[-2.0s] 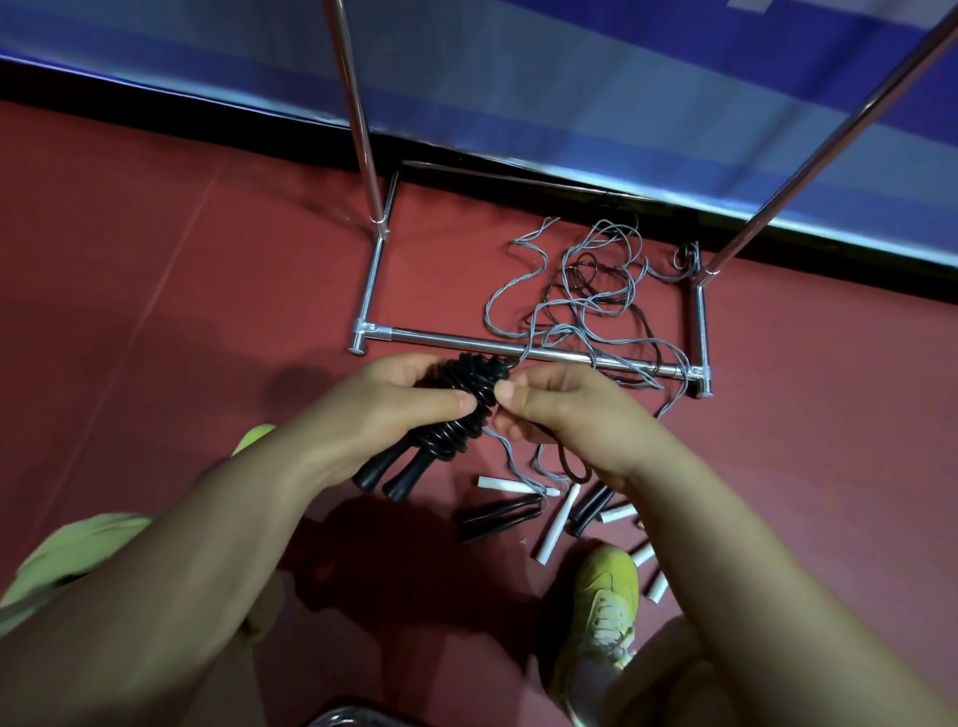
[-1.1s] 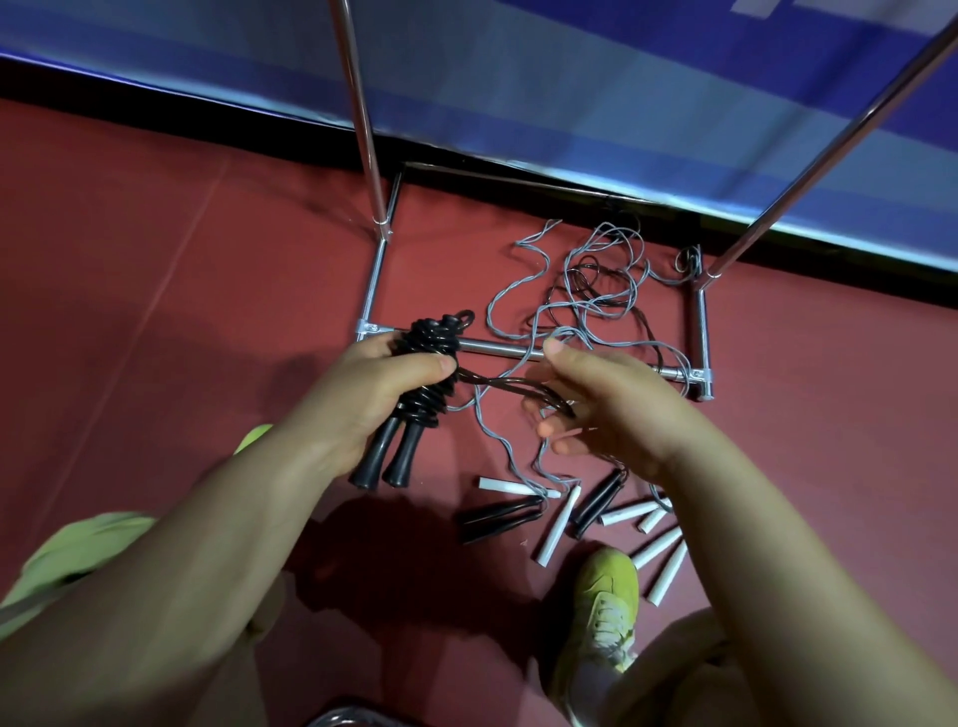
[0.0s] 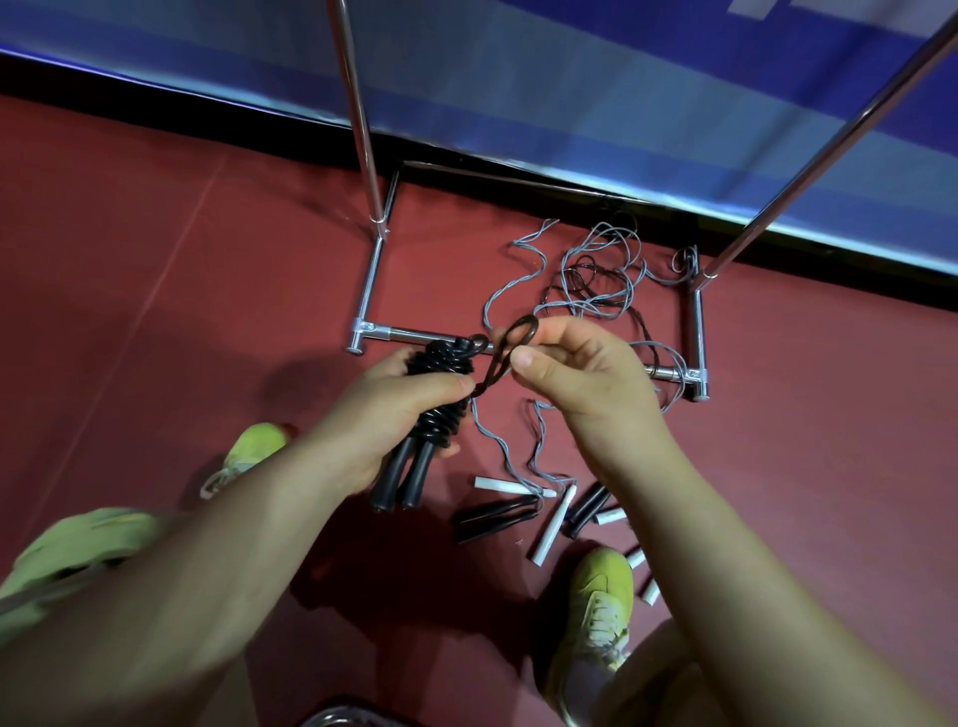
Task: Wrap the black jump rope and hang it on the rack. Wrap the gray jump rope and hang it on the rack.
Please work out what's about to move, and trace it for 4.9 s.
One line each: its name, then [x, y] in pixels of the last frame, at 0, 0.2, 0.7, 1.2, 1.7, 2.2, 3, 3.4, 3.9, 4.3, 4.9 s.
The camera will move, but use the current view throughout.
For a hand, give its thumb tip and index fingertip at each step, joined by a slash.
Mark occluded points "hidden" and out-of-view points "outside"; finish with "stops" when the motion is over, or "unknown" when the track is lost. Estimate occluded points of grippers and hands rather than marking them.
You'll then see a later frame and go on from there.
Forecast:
black jump rope: [434, 414] [431, 403] [442, 417] [455, 407] [462, 417] [454, 432] [433, 393] [512, 123] hidden hidden hidden
left hand: [474, 379]/[467, 365] [447, 339]/[468, 353] [461, 400]/[496, 357] [472, 427]/[505, 373] [474, 442]/[517, 371] [471, 409]/[498, 366] [458, 364]/[436, 328] outside unknown
right hand: [514, 358]/[512, 341] [512, 346]/[533, 325] [505, 387]/[501, 398] [494, 415]/[483, 398] [495, 393]/[508, 399] [496, 367]/[494, 365] [506, 314]/[452, 330] outside unknown

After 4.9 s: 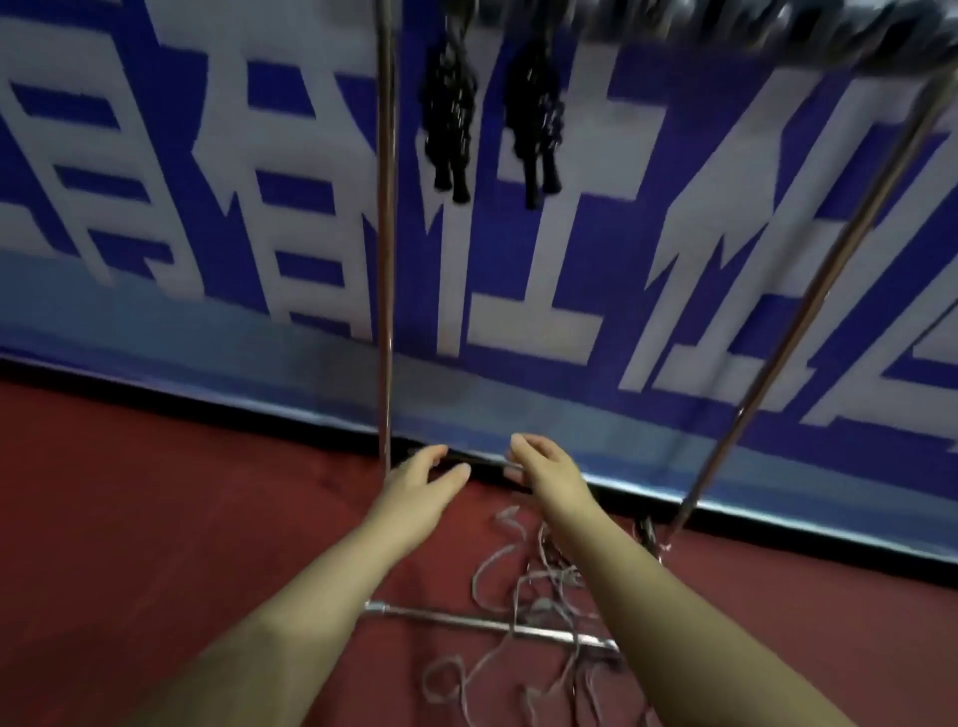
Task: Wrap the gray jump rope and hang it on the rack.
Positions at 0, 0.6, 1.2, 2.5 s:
left hand: [474, 467]/[452, 447] outside outside outside
right hand: [507, 437]/[506, 439] outside outside [554, 623]/[547, 622]

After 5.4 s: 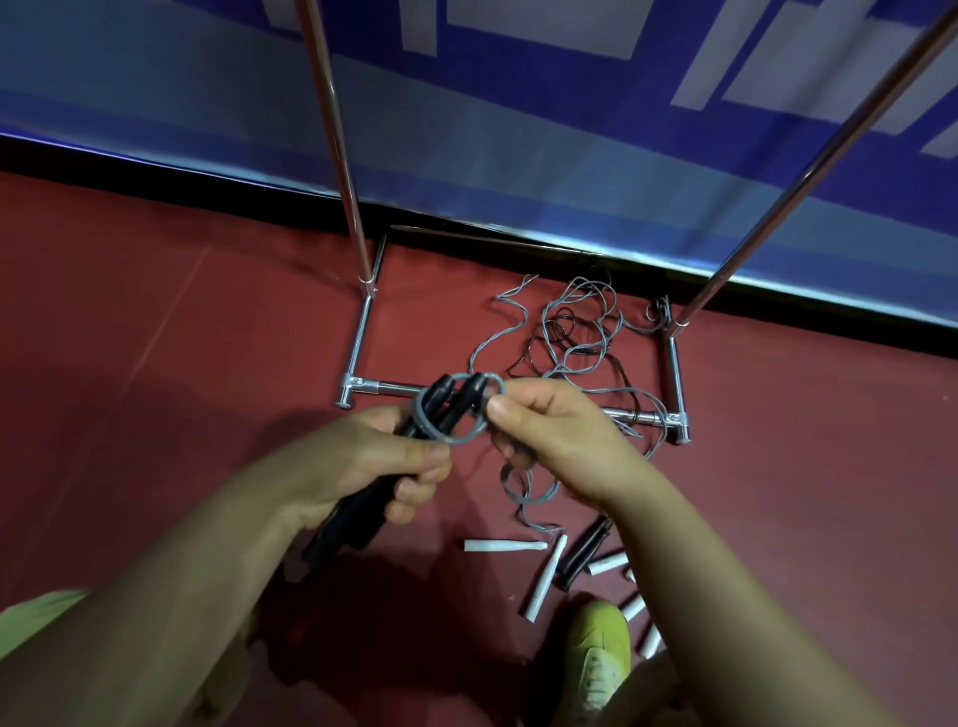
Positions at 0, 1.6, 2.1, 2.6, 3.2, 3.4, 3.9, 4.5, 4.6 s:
gray jump rope with black handles: [422, 435] [500, 493] [420, 432] [449, 410] [443, 416] [455, 411] [455, 406] [446, 421] [450, 417]
left hand: [454, 466]/[446, 443] [515, 506]/[500, 521] [464, 396]/[459, 426] [467, 426]/[450, 443] [469, 439]/[456, 453] [447, 400]/[482, 479] [449, 428]/[400, 442] [420, 391]/[461, 468] [417, 377]/[470, 483]
right hand: [480, 398]/[485, 432] [486, 429]/[492, 435] [473, 383]/[453, 410] [498, 360]/[501, 403] [477, 379]/[463, 418] [485, 356]/[463, 402] [490, 348]/[470, 375] [468, 376]/[470, 345] [479, 370]/[477, 335]

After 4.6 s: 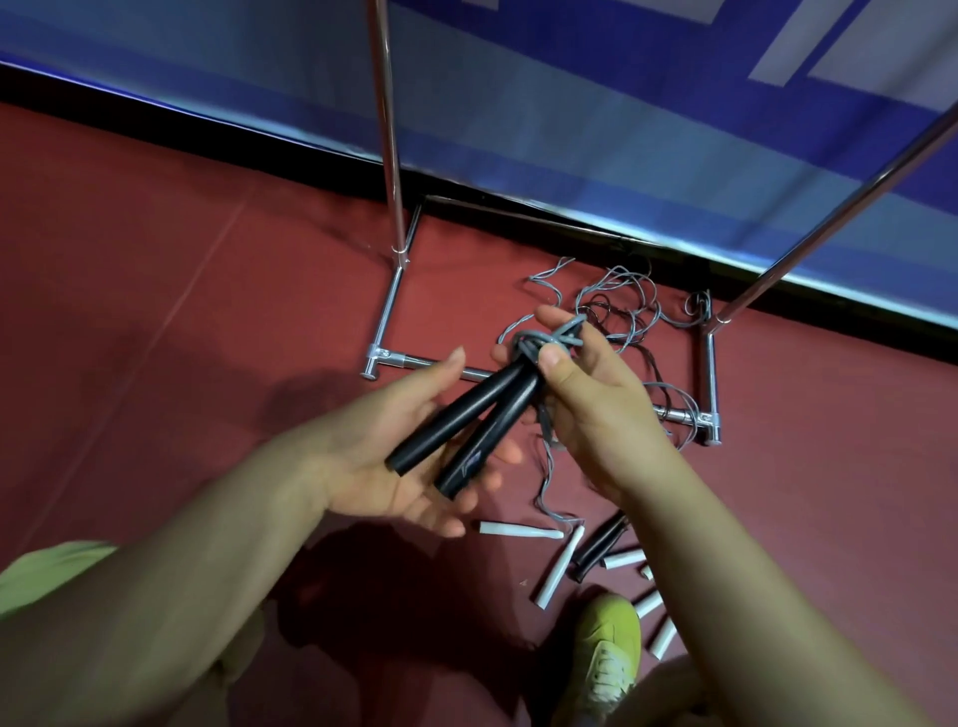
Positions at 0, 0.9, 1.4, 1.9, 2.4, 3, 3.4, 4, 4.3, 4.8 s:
gray jump rope with black handles: [498, 397] [492, 380] [480, 460] [479, 445] [532, 456] [492, 446] [486, 446] [489, 442] [489, 429] [492, 441]
left hand: [470, 351]/[515, 468] [462, 363]/[436, 414] [468, 485]/[431, 440] [449, 407]/[479, 546] [509, 431]/[516, 521] [490, 488]/[454, 459] [443, 419]/[508, 541] [474, 476]/[492, 508] [486, 484]/[451, 477] [476, 463]/[472, 455]
right hand: [535, 349]/[532, 312] [530, 335]/[537, 335] [522, 424]/[545, 400] [529, 390]/[552, 316] [581, 423]/[597, 391] [507, 425]/[538, 375] [533, 417]/[509, 384] [532, 408]/[523, 414] [527, 408]/[547, 400] [530, 406]/[561, 361]

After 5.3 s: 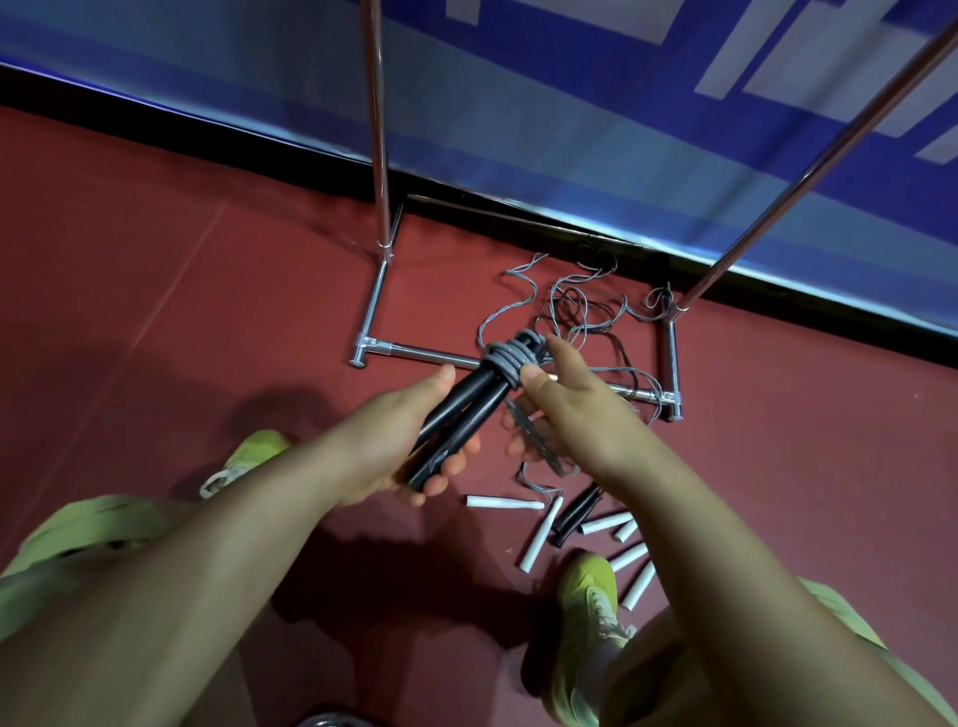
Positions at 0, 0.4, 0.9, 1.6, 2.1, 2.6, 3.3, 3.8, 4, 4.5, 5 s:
gray jump rope with black handles: [482, 393] [481, 376] [482, 387] [490, 364] [486, 377] [484, 381] [484, 391] [486, 379] [485, 390] [497, 377] [487, 394]
left hand: [455, 365]/[477, 451] [453, 361]/[455, 421] [473, 417]/[448, 397] [457, 350]/[501, 436] [482, 378]/[457, 425] [488, 399]/[471, 421] [473, 369]/[483, 457] [478, 399]/[435, 406] [482, 428]/[435, 398] [465, 349]/[521, 463] [478, 391]/[481, 457]
right hand: [522, 364]/[533, 329] [521, 365]/[533, 345] [504, 363]/[542, 338] [531, 343]/[524, 321] [516, 368]/[515, 364] [498, 363]/[509, 338] [513, 362]/[517, 366] [498, 348]/[502, 361] [484, 371]/[507, 352] [522, 334]/[509, 345] [501, 350]/[510, 391]

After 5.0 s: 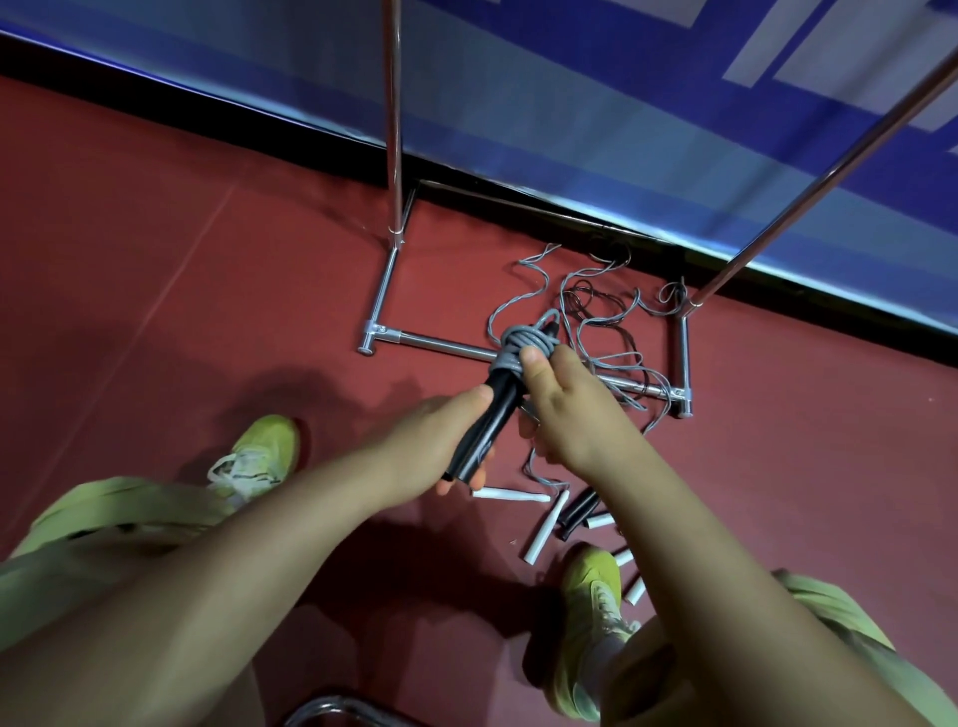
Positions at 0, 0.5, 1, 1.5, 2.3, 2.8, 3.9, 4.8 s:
gray jump rope with black handles: [506, 387] [502, 380] [504, 351] [495, 374] [496, 369] [509, 353] [505, 369] [503, 347]
left hand: [498, 384]/[498, 451] [495, 398]/[459, 409] [478, 336]/[522, 428] [463, 367]/[492, 441] [494, 407]/[458, 391] [458, 326]/[489, 397] [470, 380]/[481, 415] [459, 337]/[513, 422]
right hand: [521, 342]/[529, 384] [506, 359]/[526, 365] [521, 344]/[526, 304] [515, 364]/[530, 345] [504, 354]/[519, 351] [530, 353]/[546, 308] [515, 373]/[528, 360] [522, 359]/[514, 318]

